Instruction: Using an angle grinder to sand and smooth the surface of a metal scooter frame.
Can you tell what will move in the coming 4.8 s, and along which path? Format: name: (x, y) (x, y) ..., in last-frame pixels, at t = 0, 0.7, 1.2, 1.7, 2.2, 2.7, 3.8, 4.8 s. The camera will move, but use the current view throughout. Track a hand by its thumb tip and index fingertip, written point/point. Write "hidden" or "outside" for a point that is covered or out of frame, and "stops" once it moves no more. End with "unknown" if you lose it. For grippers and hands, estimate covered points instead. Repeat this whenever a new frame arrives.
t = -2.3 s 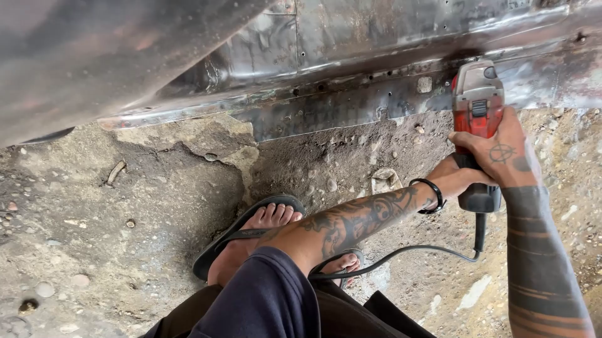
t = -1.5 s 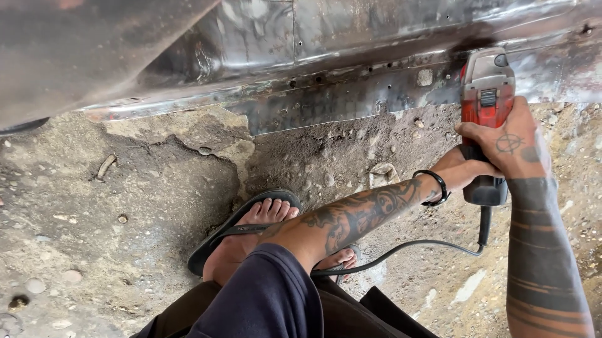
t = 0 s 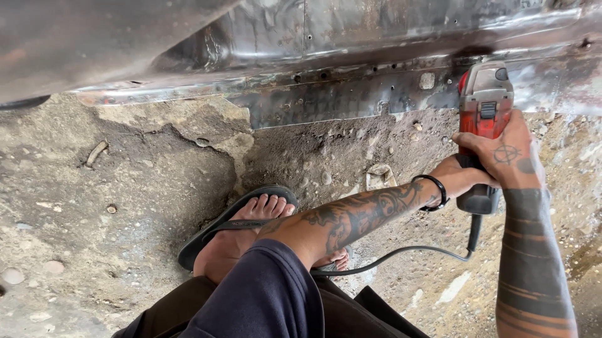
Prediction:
red and grey corded angle grinder: (483, 130) (481, 131) (481, 130) (474, 133) (465, 143) (458, 149) (459, 150) (452, 151)
left hand: (499, 183)/(490, 173) (495, 185)/(489, 176) (495, 185)/(487, 172) (490, 186)/(479, 172) (483, 194)/(473, 177) (474, 203)/(467, 190) stops
right hand: (457, 137)/(489, 118) (453, 139)/(486, 121) (454, 138)/(488, 122) (449, 140)/(478, 121) (441, 148)/(470, 128) (434, 154)/(467, 138) (436, 153)/(461, 139) (429, 156)/(454, 139)

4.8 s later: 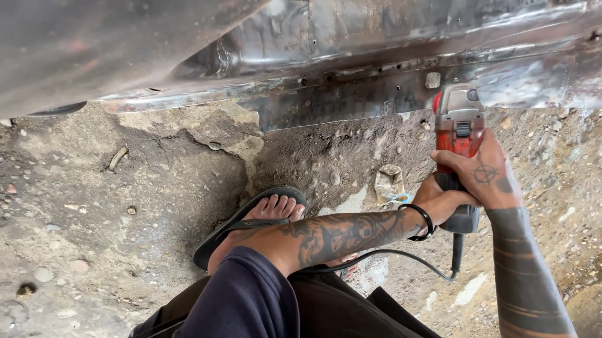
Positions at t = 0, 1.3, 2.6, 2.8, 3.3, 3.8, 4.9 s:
right hand: (435, 154)/(461, 136) (442, 157)/(471, 148) (434, 156)/(454, 132) (435, 154)/(454, 138) (435, 149)/(460, 128) (435, 150)/(461, 122) (436, 149)/(464, 133)

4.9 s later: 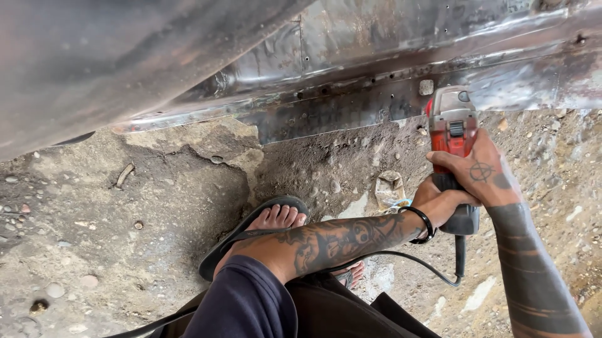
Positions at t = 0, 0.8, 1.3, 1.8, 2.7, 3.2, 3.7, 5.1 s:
right hand: (431, 155)/(459, 138) (431, 156)/(459, 142) (434, 151)/(460, 136) (431, 147)/(450, 138) (431, 146)/(454, 134) (425, 146)/(440, 144) (427, 145)/(439, 135) (429, 147)/(458, 132)

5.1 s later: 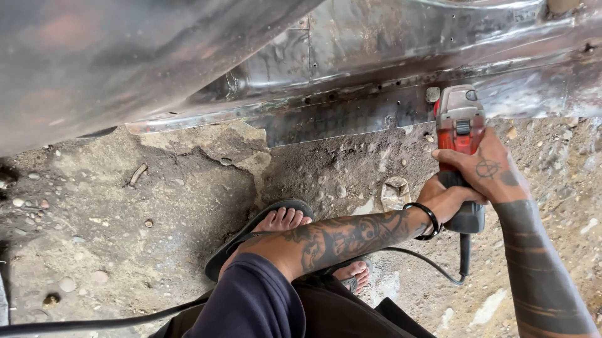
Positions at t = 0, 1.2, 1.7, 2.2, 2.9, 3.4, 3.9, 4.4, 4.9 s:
red and grey corded angle grinder: (461, 148) (459, 150) (457, 152) (457, 153) (456, 149) (457, 150) (452, 150) (456, 157) (476, 142)
left hand: (484, 201)/(477, 191) (484, 201)/(475, 190) (481, 204)/(473, 193) (484, 205)/(475, 197) (482, 201)/(474, 191) (479, 201)/(469, 189) (473, 201)/(455, 188) (478, 207)/(462, 187) (493, 192)/(492, 182)
right hand: (436, 152)/(466, 137) (434, 154)/(465, 141) (431, 155)/(449, 152) (430, 156)/(445, 154) (430, 152)/(445, 152) (430, 152)/(443, 133) (431, 152)/(449, 127) (434, 157)/(460, 141) (451, 145)/(485, 125)

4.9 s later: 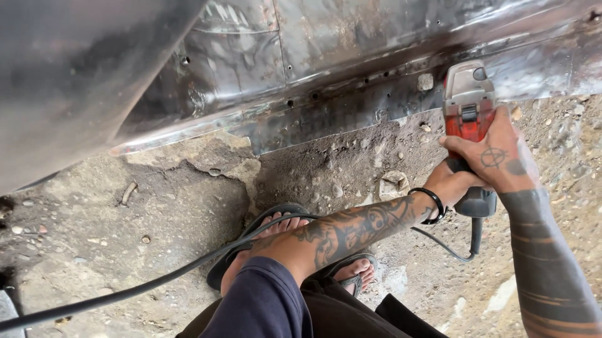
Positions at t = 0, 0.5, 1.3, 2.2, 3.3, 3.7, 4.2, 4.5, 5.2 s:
left hand: (491, 184)/(491, 173) (503, 181)/(496, 173) (502, 177)/(491, 168) (495, 176)/(485, 168) (497, 175)/(486, 168) (500, 177)/(489, 170) (496, 178)/(485, 170) (493, 181)/(486, 173) (487, 183)/(480, 175)
right hand: (442, 137)/(478, 112) (442, 138)/(468, 116) (440, 135)/(475, 115) (439, 134)/(475, 115) (440, 134)/(458, 131) (443, 133)/(463, 121) (443, 135)/(469, 118) (437, 138)/(458, 122) (435, 140)/(466, 119)

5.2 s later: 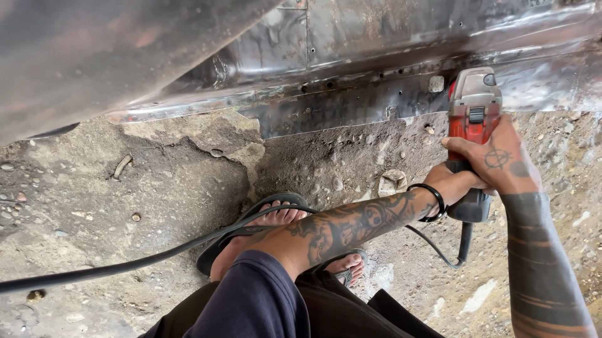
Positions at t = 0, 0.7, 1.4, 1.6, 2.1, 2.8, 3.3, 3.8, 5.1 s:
right hand: (446, 141)/(476, 124) (447, 143)/(482, 126) (449, 142)/(483, 125) (447, 143)/(481, 125) (449, 141)/(479, 124) (449, 138)/(464, 127) (445, 138)/(460, 128) (453, 138)/(484, 117) (447, 136)/(481, 119)

